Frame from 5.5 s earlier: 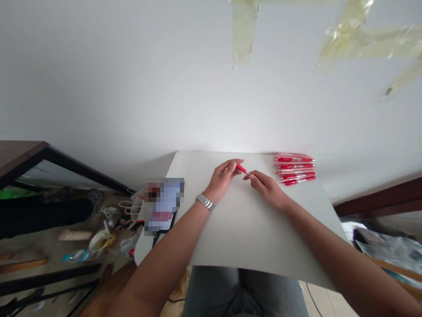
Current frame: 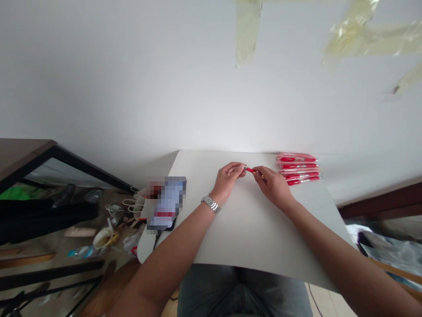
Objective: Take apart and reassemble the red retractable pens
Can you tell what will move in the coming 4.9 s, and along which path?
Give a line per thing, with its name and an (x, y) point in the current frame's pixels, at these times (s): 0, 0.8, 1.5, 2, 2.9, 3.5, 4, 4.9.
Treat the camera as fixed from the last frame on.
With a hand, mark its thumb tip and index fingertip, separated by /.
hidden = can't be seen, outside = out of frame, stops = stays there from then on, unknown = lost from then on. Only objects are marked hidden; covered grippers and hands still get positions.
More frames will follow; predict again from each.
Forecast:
silver pen tip cone: (245, 167) (237, 164) (222, 167) (222, 167) hidden hidden hidden hidden
left hand: (244, 166)/(246, 167) (237, 163)/(237, 163) (224, 167)/(226, 166) (223, 168)/(226, 167) (222, 166)/(225, 162) (245, 170)/(244, 168) (247, 171)/(246, 171) (240, 166)/(239, 166)

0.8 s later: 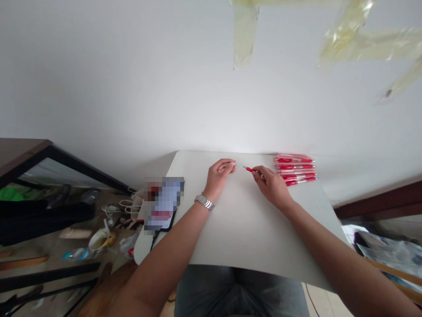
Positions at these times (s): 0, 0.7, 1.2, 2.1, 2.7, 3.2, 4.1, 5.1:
silver pen tip cone: (235, 165) (220, 168) (220, 167) hidden hidden hidden hidden (222, 167)
small metal pen spring: (245, 167) (244, 168) (244, 168) (244, 168) (243, 169) (243, 171) (237, 166) (220, 163)
left hand: (234, 164)/(235, 163) (222, 167)/(224, 166) (221, 168)/(224, 167) (220, 166)/(223, 163) (243, 171)/(242, 169) (245, 172)/(243, 172) (238, 167)/(237, 167) (218, 164)/(219, 164)

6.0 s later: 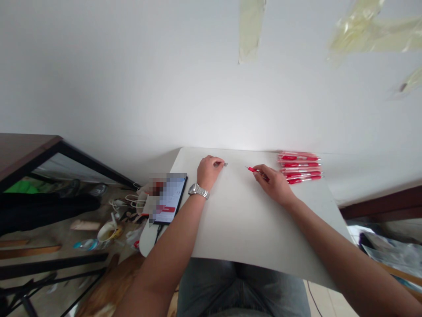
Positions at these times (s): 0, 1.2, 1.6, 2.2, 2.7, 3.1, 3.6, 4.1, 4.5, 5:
red rubber pen grip: (252, 169) (252, 169) (250, 169) (250, 168) (249, 167) (247, 166) (246, 164) (243, 163) (235, 159) (218, 153)
left hand: (223, 163)/(224, 163) (249, 171)/(247, 168) (251, 171)/(249, 168) (249, 169)/(247, 167) (248, 169)/(245, 166) (245, 167)/(243, 163) (243, 165)/(242, 162) (241, 163)/(240, 161) (233, 158)/(231, 157) (221, 153)/(218, 153)

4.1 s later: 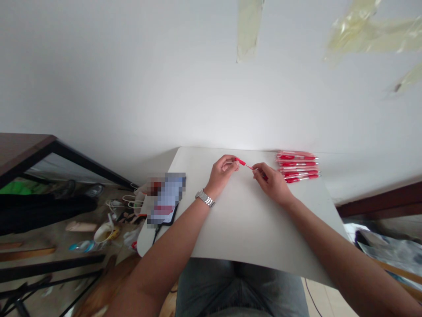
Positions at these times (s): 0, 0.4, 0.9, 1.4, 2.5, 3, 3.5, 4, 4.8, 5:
red rubber pen grip: (241, 162) (233, 159) (216, 152) (215, 155) (216, 162) stops
left hand: (239, 163)/(238, 160) (232, 157)/(229, 157) (219, 153)/(216, 152) (218, 159)/(217, 156) (221, 162)/(221, 160) (219, 160)/(219, 159) (217, 158)/(218, 158) (219, 154)/(220, 154) (248, 172)/(248, 169) (249, 173)/(248, 169)

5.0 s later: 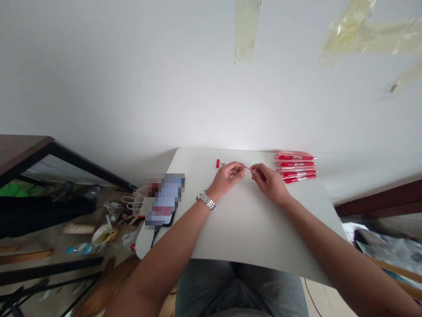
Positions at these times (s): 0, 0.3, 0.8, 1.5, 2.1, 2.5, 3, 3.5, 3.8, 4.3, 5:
left hand: (248, 173)/(247, 169) (247, 171)/(246, 170) (244, 168)/(242, 168) (244, 167)/(248, 169) (244, 166)/(248, 168) (244, 166)/(248, 167) (244, 166)/(247, 167) (244, 165)/(247, 166) stops
right hand: (253, 173)/(251, 171) (250, 175)/(248, 173) (250, 174)/(248, 177) (251, 174)/(250, 182) (250, 175)/(247, 179) (250, 175)/(249, 179) (250, 174)/(249, 179) (250, 174)/(249, 180) (249, 174)/(246, 177) (248, 174)/(244, 173) (250, 172)/(245, 170)

